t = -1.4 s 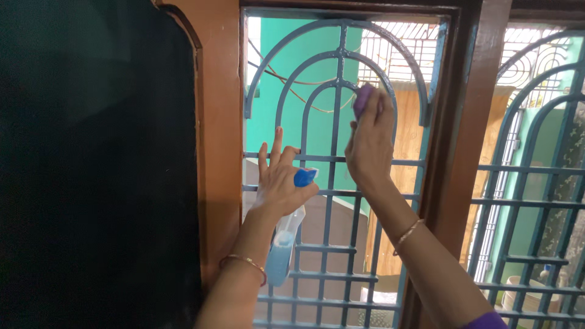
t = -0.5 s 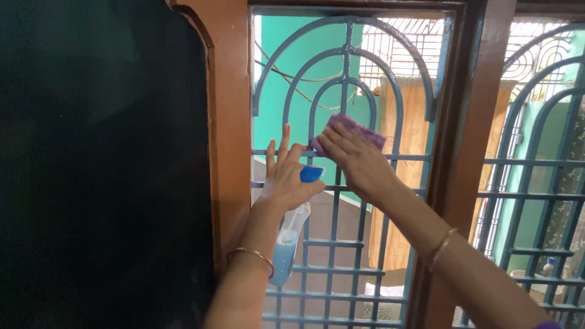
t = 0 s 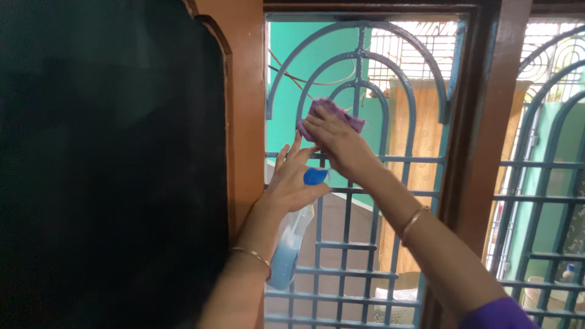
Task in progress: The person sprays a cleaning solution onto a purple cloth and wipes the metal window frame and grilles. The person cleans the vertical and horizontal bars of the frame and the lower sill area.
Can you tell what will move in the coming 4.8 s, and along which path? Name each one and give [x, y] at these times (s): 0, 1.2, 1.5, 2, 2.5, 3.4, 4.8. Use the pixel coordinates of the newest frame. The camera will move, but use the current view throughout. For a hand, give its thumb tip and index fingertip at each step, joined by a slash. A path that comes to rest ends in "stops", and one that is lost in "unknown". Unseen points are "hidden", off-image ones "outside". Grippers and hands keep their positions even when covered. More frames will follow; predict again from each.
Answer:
spray bottle with blue cleaner: [292, 235] [274, 121] [271, 135] [241, 158] [228, 164] [209, 162] [206, 168]
purple cloth: [330, 120] [338, 119] [348, 120] [283, 15] [274, 44] [257, 19] [256, 21]
left hand: [328, 188]/[320, 149] [300, 37]/[266, 47] [298, 54]/[267, 58] [278, 84]/[250, 14] [265, 101]/[244, 16] [247, 105]/[233, 19] [245, 112]/[234, 25]
right hand: [318, 146]/[304, 122] [341, 135]/[332, 112] [350, 135]/[341, 112] [275, 33]/[282, 6] [265, 71]/[264, 37] [260, 33]/outside [260, 43]/outside

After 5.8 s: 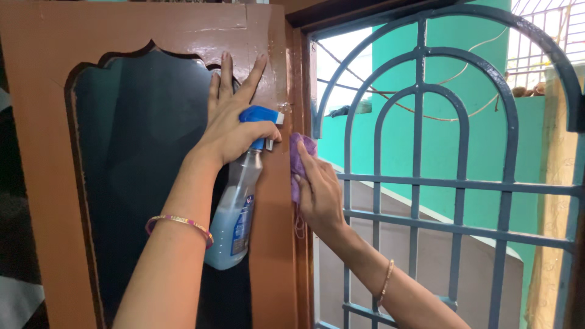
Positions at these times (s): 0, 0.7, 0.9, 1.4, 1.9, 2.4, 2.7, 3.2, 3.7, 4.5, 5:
spray bottle with blue cleaner: [239, 192] [252, 200] [258, 213] [266, 258] [264, 259] [264, 252] [264, 256] [267, 257] [299, 287] [285, 251] [264, 258]
purple cloth: [301, 163] [301, 182] [296, 155] [301, 194] [295, 63] [300, 46] [295, 124] [303, 133] [332, 220] [321, 136] [303, 217]
left hand: [276, 137]/[262, 58] [283, 142]/[260, 59] [288, 156]/[255, 75] [290, 198]/[292, 190] [286, 197]/[285, 197] [284, 195]/[285, 194] [285, 198]/[283, 196] [293, 189]/[289, 182] [322, 193]/[308, 199] [300, 169]/[283, 144] [296, 193]/[269, 123]
right hand: [301, 173]/[301, 137] [303, 189]/[302, 159] [300, 151]/[300, 118] [312, 196]/[304, 166] [295, 85]/[299, 46] [302, 65]/[305, 20] [303, 149]/[296, 112] [300, 154]/[300, 116] [325, 242]/[309, 212] [326, 155]/[331, 119] [303, 233]/[304, 202]

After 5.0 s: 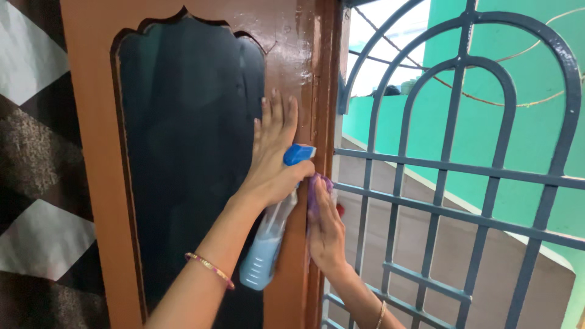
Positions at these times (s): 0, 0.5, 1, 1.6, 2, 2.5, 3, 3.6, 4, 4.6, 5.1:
spray bottle with blue cleaner: [272, 225] [267, 226] [265, 226] [260, 226] [260, 229] [253, 228] [254, 229] [263, 231] [274, 223] [256, 228] [258, 227]
purple cloth: [317, 192] [315, 122] [331, 141] [318, 85] [330, 108] [312, 145] [302, 217] [309, 235] [302, 233] [301, 127] [318, 119]
left hand: [310, 167]/[289, 95] [307, 174]/[290, 98] [304, 171]/[287, 95] [302, 173]/[286, 97] [300, 174]/[287, 99] [294, 175]/[286, 100] [296, 178]/[291, 104] [305, 178]/[299, 105] [294, 175]/[295, 109] [266, 169]/[276, 105] [283, 179]/[295, 116]
right hand: [316, 208]/[319, 178] [318, 135]/[322, 101] [336, 156]/[338, 131] [328, 110]/[314, 63] [331, 128]/[341, 88] [308, 169]/[308, 137] [309, 212]/[305, 188] [312, 237]/[314, 207] [303, 248]/[296, 228] [305, 144]/[297, 113] [316, 143]/[316, 111]

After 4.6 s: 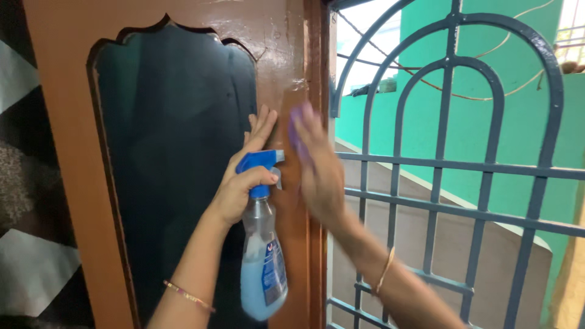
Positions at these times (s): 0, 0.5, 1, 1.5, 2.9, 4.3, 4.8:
spray bottle with blue cleaner: [261, 239] [262, 238] [277, 260] outside outside outside outside
purple cloth: [299, 133] [314, 123] [334, 218] [360, 291] [349, 318] [374, 305] [370, 304]
left hand: [268, 178]/[272, 112] [284, 186]/[292, 121] [296, 202]/[290, 144] outside outside outside outside
right hand: [303, 150]/[295, 119] [313, 147]/[311, 115] [338, 234]/[343, 200] [391, 287]/[364, 274] [370, 301]/[355, 274] [403, 287]/[386, 255] [400, 285]/[382, 254]

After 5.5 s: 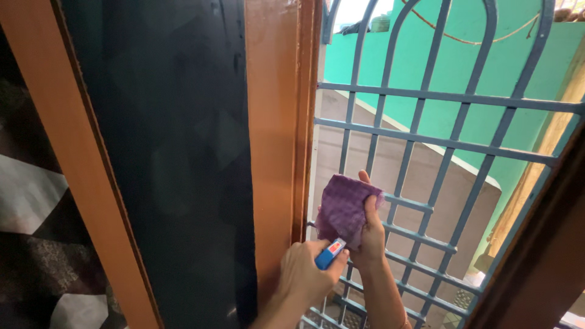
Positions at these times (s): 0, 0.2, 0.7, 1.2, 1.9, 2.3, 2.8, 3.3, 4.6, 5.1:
spray bottle with blue cleaner: [306, 302] [299, 295] [257, 162] [266, 122] [267, 133] [264, 135] [261, 139] [255, 149] [247, 201] [257, 203]
purple cloth: [346, 210] [346, 210] [334, 15] [305, 59] [311, 48] [311, 54] [309, 101] [312, 107] [303, 170] [305, 181]
left hand: [345, 251]/[333, 265] [337, 238]/[327, 251] [298, 82]/[282, 95] [306, 40]/[296, 60] [301, 55]/[295, 79] [298, 57]/[293, 80] [295, 61]/[289, 87] [291, 81]/[288, 92] [291, 156]/[300, 127] [293, 162]/[309, 137]
right hand: [376, 197]/[363, 173] [374, 196]/[361, 173] [329, 27]/outside [313, 64]/[312, 16] [319, 56]/[324, 36] [312, 68]/[322, 51] [319, 104]/[320, 93] [314, 107]/[313, 88] [299, 178]/[312, 152] [311, 190]/[316, 165]

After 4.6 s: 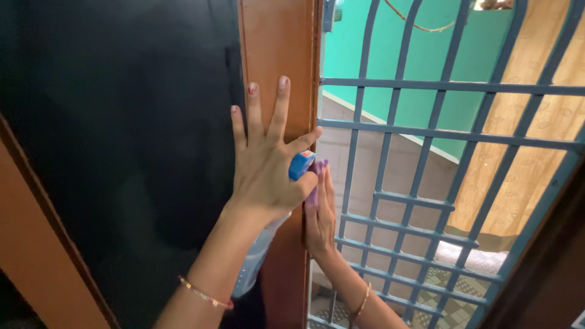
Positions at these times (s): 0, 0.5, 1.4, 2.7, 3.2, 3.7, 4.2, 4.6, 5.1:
spray bottle with blue cleaner: [266, 236] [279, 236] [312, 249] [286, 278] [289, 279] [288, 277] [288, 275] [293, 273] [344, 112]
purple cloth: [315, 183] [317, 195] [330, 155] hidden hidden hidden hidden [313, 160] [471, 6]
left hand: [313, 173]/[319, 137] [313, 179]/[328, 147] [330, 191]/[333, 164] [317, 204]/[316, 175] [317, 204]/[311, 180] [317, 204]/[314, 170] [319, 202]/[312, 148] [323, 207]/[312, 156] [373, 1]/[366, 30]
right hand: [311, 193]/[324, 161] [323, 204]/[327, 175] [314, 183]/[333, 153] [305, 209]/[322, 202] [300, 212]/[319, 202] [302, 214]/[316, 201] [305, 212]/[315, 181] [313, 187]/[319, 151] [491, 42]/outside

